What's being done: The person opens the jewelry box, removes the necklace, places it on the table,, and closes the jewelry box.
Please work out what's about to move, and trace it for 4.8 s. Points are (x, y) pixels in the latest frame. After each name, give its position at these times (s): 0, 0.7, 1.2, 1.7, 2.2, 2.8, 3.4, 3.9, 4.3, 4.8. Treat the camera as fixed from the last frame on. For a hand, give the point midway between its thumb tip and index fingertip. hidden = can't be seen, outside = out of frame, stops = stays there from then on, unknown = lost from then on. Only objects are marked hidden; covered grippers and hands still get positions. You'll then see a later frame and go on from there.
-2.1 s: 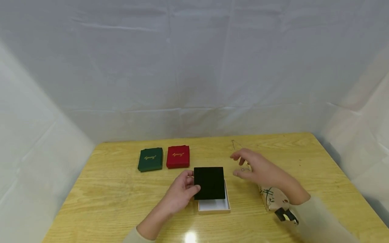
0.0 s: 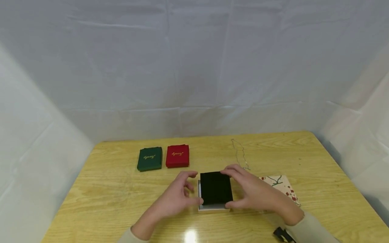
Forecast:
black foam insert: (216, 188) (218, 193) (217, 193) (211, 193) (209, 193) (208, 193) (208, 194) (209, 195) (208, 196) (205, 196)
cream jewelry box base: (213, 206) (212, 198) stops
left hand: (196, 183) (197, 191) stops
right hand: (216, 185) (218, 188) (218, 187) (215, 190) (211, 192) (210, 194) (210, 192) (211, 193) (211, 194) (218, 186)

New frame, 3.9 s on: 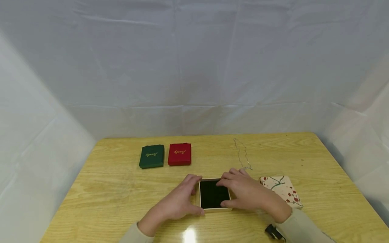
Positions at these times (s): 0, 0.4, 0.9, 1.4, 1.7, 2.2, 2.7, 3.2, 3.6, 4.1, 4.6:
cream jewelry box base: (215, 196) (215, 196) (215, 196) (215, 195) (215, 195) (215, 195) (215, 195) (215, 195) (216, 196) (215, 196) (203, 199)
floral jewelry box lid: (281, 192) (281, 192) (281, 192) (281, 192) (281, 192) (278, 192) (279, 192) (274, 190) (258, 188) (233, 189) (216, 190)
right hand: (213, 192) (213, 193) (220, 185) (239, 184) (250, 186) (264, 191) (269, 191) (265, 188) (250, 184) (226, 185) (211, 188)

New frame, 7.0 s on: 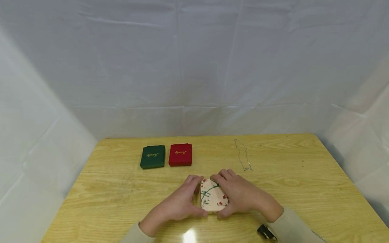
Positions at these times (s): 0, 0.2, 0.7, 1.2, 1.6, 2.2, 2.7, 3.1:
floral jewelry box lid: (216, 195) (216, 195) (217, 195) (217, 195) (217, 195) (223, 185) (223, 174) (221, 164)
left hand: (201, 191) (201, 191) (200, 191) (201, 191) (201, 190) (200, 181) (196, 179) (193, 180)
right hand: (207, 193) (207, 194) (215, 193) (216, 193) (218, 193) (223, 184) (224, 172) (221, 162)

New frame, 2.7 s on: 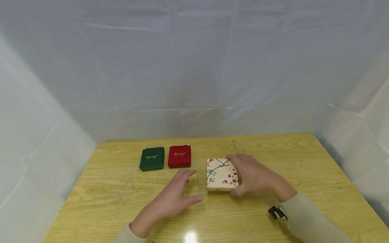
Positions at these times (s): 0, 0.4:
floral jewelry box lid: (222, 174) (220, 164)
right hand: (222, 173) (220, 163)

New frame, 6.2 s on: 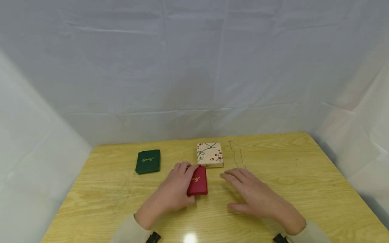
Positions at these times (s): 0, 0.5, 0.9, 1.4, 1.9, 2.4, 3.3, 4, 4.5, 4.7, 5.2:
red jewelry box lid: (196, 180) (208, 194) (212, 197) (214, 198) (213, 195) stops
left hand: (191, 179) (202, 191) (205, 195) (207, 196) (203, 194) (201, 193) stops

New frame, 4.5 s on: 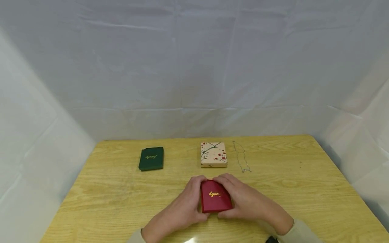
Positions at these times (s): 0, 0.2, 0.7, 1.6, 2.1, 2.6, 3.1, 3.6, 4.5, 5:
red jewelry box lid: (216, 195) (216, 195) (216, 195) (216, 194) (220, 192) (230, 190) (244, 188) (257, 191) (276, 196) (279, 198)
red jewelry box base with necklace: hidden hidden hidden hidden (204, 197) (211, 198) (212, 199) (212, 201) stops
left hand: (202, 193) (202, 193) (202, 193) (201, 192) (200, 190) (201, 193) (200, 195) (201, 199) stops

